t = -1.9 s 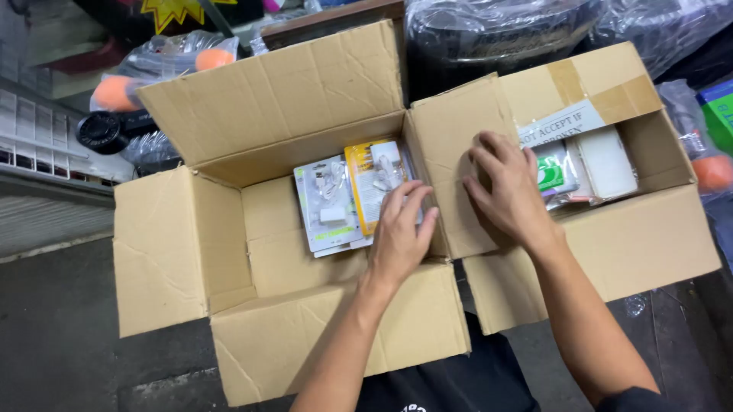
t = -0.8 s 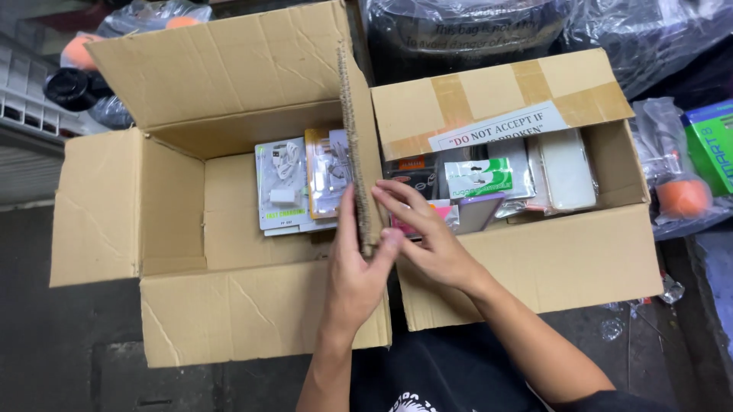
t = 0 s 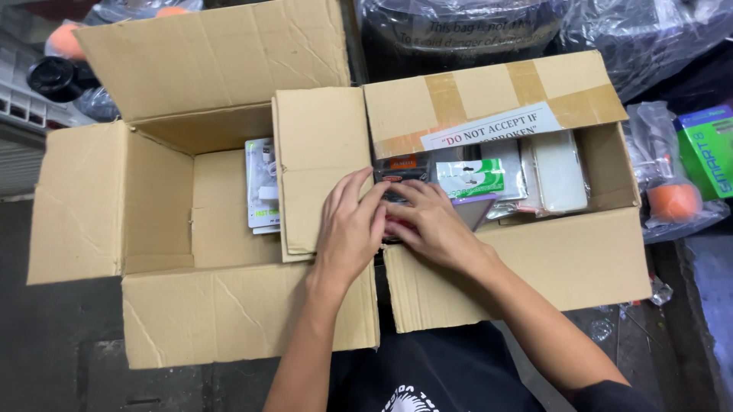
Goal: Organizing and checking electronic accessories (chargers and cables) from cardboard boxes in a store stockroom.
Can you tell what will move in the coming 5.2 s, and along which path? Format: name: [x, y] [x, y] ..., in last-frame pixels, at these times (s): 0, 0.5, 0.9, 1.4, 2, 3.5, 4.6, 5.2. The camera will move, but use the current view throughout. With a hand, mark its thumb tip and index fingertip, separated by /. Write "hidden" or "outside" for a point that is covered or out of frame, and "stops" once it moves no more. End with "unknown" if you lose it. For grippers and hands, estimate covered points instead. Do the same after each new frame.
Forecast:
large plain cardboard box: [235, 191] [242, 178] [238, 183] [238, 183] [238, 183] [238, 183] [230, 204] [234, 208]
taped cardboard box with warning label: [502, 180] [505, 169] [496, 163] [494, 166] [495, 163] [494, 161] [499, 185] [503, 188]
white Samsung charger backing card: hidden hidden [401, 149] [401, 149] [403, 157] [420, 120] [436, 203] [462, 194]
clear plastic blister tray: hidden hidden hidden [402, 157] [404, 166] [418, 138] [434, 212] [460, 201]
white USB wall charger: hidden hidden hidden [398, 141] hidden [417, 119] [437, 187] [471, 171]
coiled white USB cable: hidden hidden hidden hidden hidden [416, 173] [426, 247] [455, 229]
left hand: [381, 208]/[384, 183] [387, 167]/[392, 146] [410, 163]/[403, 132] [412, 172]/[406, 162] [401, 150]/[392, 136] [412, 152]/[378, 98] [318, 222]/[301, 191] [391, 221]/[369, 178]
right hand: [390, 228]/[382, 204] [454, 152]/[462, 111] [426, 115]/[439, 62] [414, 129]/[428, 71] [431, 174]/[428, 89] [458, 134]/[451, 131] [488, 203]/[479, 199] [523, 190]/[508, 188]

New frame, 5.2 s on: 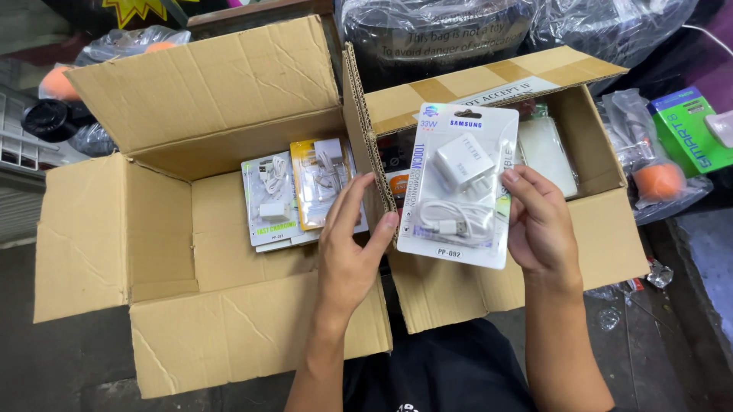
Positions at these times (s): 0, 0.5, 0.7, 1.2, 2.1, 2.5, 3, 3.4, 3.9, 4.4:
white Samsung charger backing card: [457, 185] [446, 186] [466, 183] [533, 168] [388, 176] [379, 167] [353, 145] [376, 148] [388, 150] [391, 148]
clear plastic blister tray: [456, 192] [446, 190] [465, 189] [526, 180] [389, 185] [381, 178] [360, 162] hidden hidden hidden
white USB wall charger: [463, 161] [447, 166] [464, 164] [525, 153] [387, 165] [378, 159] [363, 141] hidden hidden hidden
coiled white USB cable: [454, 220] [446, 210] [464, 210] [513, 211] [387, 214] [385, 206] [360, 194] hidden hidden hidden
left hand: [392, 215]/[368, 176] [385, 215]/[361, 178] [421, 212]/[400, 172] [432, 213]/[423, 179] [354, 216]/[351, 199] [355, 214]/[347, 197] [342, 202]/[334, 183] [381, 217]/[374, 183] [377, 222]/[384, 190] [402, 234]/[386, 197]
right hand: [513, 175]/[499, 176] [481, 173]/[475, 180] [499, 171]/[493, 175] [572, 163]/[569, 161] [408, 184]/[419, 150] [375, 227]/[397, 143] [361, 219]/[389, 135] [392, 192]/[390, 143] [399, 193]/[395, 143] [419, 188]/[395, 164]

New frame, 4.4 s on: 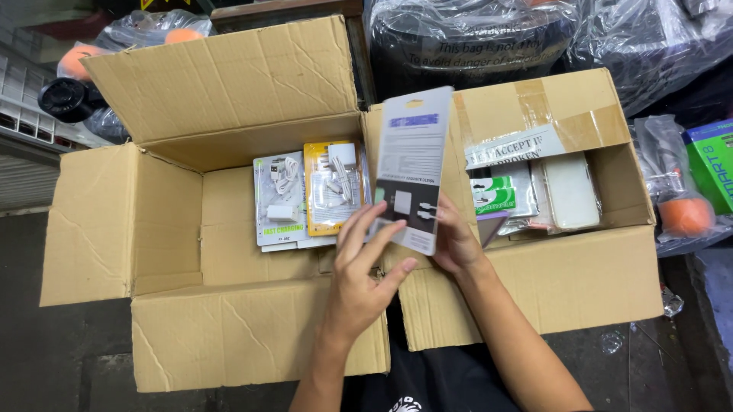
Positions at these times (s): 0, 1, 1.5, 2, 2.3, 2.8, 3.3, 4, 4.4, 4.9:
white Samsung charger backing card: [412, 169] [393, 204] [406, 204] [377, 201] [367, 205] [393, 178] [398, 173] [429, 193] [434, 193] [433, 197]
clear plastic blister tray: hidden hidden hidden [384, 198] [365, 189] [391, 166] [398, 162] [426, 172] [429, 171] [425, 163]
white USB wall charger: hidden hidden hidden [391, 171] [363, 165] [385, 148] [395, 144] [432, 150] [432, 145] [422, 139]
coiled white USB cable: hidden hidden hidden [383, 224] [372, 218] [385, 200] [393, 196] [412, 198] [415, 195] [414, 191]
left hand: [415, 262]/[402, 222] [328, 169]/[325, 161] [335, 176]/[324, 155] [372, 233]/[369, 214] [337, 222]/[346, 202] [373, 220]/[351, 188] [412, 214]/[373, 174] [425, 216]/[387, 180] [434, 211]/[389, 172] [438, 210]/[397, 155]
right hand: [437, 211]/[413, 181] [436, 215]/[414, 209] [441, 213]/[407, 200] [383, 253]/[415, 176] [403, 230]/[416, 170] [423, 214]/[427, 179] [433, 215]/[432, 185] [448, 225]/[427, 183] [451, 232]/[431, 188] [452, 231]/[418, 191]

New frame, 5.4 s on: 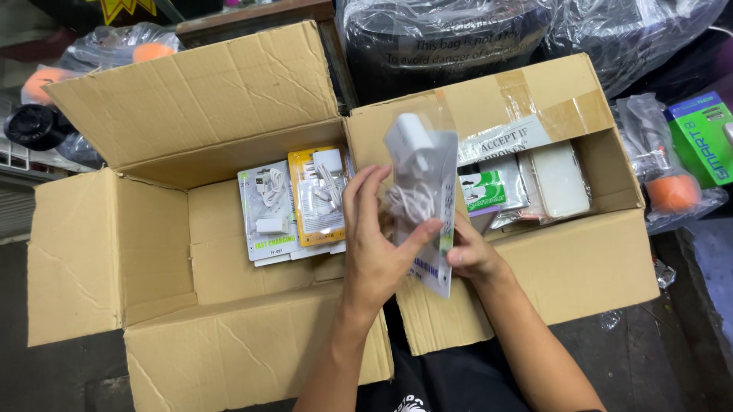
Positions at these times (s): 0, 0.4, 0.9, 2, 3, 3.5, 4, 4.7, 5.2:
white Samsung charger backing card: [426, 212] [430, 199] [456, 211] [490, 203] [442, 175] [424, 173] [310, 179] [275, 201] [269, 200]
clear plastic blister tray: [417, 166] [391, 153] hidden [364, 198] [381, 196] [398, 192] [414, 189] [406, 190] [414, 189]
white USB wall charger: [410, 141] [385, 157] [390, 185] [340, 196] hidden hidden [410, 179] [397, 176] [408, 174]
coiled white USB cable: [409, 203] hidden hidden [391, 199] hidden hidden hidden [422, 216] [423, 217]
left hand: [434, 219]/[385, 167] [359, 203]/[360, 162] [387, 193]/[390, 179] [330, 202]/[325, 188] [360, 186]/[360, 174] [388, 203]/[374, 191] [272, 202]/[282, 195] [248, 218]/[233, 205] [285, 231]/[267, 185]
right hand: [452, 253]/[412, 202] [443, 283]/[437, 179] [480, 266]/[480, 179] [509, 264]/[519, 177] [489, 199]/[432, 158] [471, 202]/[433, 178] [417, 207]/[409, 180] [398, 213]/[413, 187] [395, 223]/[437, 158]

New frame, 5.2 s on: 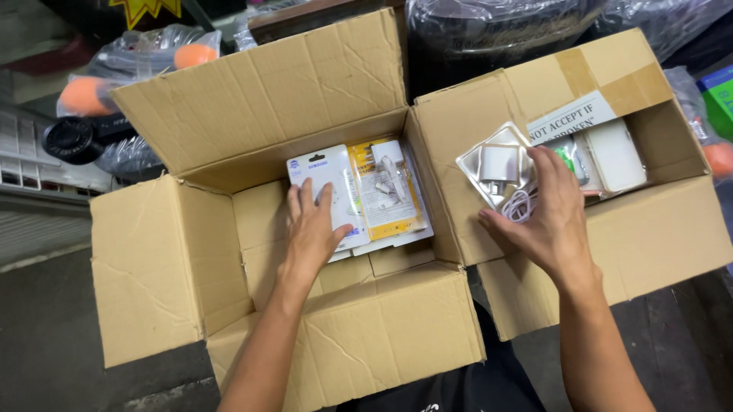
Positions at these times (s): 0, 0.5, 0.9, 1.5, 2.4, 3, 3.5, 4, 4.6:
clear plastic blister tray: [506, 177] [503, 173] [456, 184] [425, 210] [449, 217] [453, 210] [472, 183] [470, 178] [470, 175]
white USB wall charger: [499, 162] [496, 159] [450, 170] [419, 186] [444, 196] [455, 204] [387, 180] [379, 186] [392, 186]
coiled white USB cable: [519, 205] [517, 200] [474, 216] [435, 235] [460, 237] [463, 230] [473, 212] [474, 210] [480, 202]
left hand: [350, 230]/[330, 185] [355, 203]/[337, 169] [434, 214]/[424, 194] [396, 205]/[395, 193] [434, 222]/[433, 175] [446, 217]/[437, 196] [385, 179]/[357, 156] [382, 186]/[362, 174] [476, 225]/[473, 203]
right hand: [483, 213]/[534, 145] [485, 205]/[528, 149] [443, 219]/[481, 165] [463, 222]/[449, 195] [477, 222]/[460, 203] [480, 210]/[466, 199] [503, 194]/[496, 180] [502, 195]/[493, 180] [508, 191]/[491, 177]

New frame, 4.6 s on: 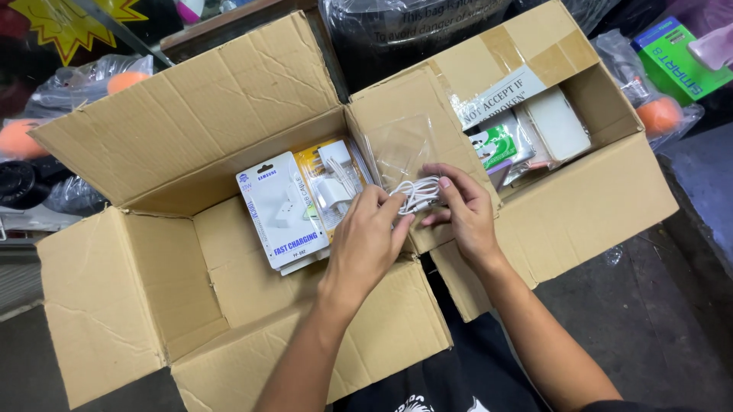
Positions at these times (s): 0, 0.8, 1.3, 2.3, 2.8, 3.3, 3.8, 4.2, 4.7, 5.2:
clear plastic blister tray: [407, 169] [406, 179] [381, 201] [406, 154] [406, 155] [399, 163] [393, 167] [371, 172] [321, 185] [304, 188]
white USB wall charger: [332, 191] [332, 191] [332, 191] [327, 191] [329, 187] [367, 182] [410, 190] [390, 199] [338, 208] [331, 205]
coiled white USB cable: [416, 195] [400, 191] [352, 181] [393, 140] [394, 145] [388, 153] [383, 157] [361, 164] [308, 181] [293, 184]
left hand: [411, 219]/[405, 197] [393, 220]/[390, 210] [353, 201]/[347, 197] [328, 187]/[318, 177] [335, 189]/[320, 201] [354, 189]/[342, 181] [410, 201]/[401, 174] [334, 202]/[328, 201] [313, 230]/[310, 232] [299, 233]/[294, 238]
right hand: [444, 180]/[428, 168] [440, 183]/[423, 175] [415, 202]/[400, 192] [449, 169]/[435, 158] [442, 170]/[429, 161] [443, 171]/[427, 162] [445, 175]/[426, 166] [425, 180]/[409, 170] [351, 199]/[351, 182] [344, 194]/[338, 184]

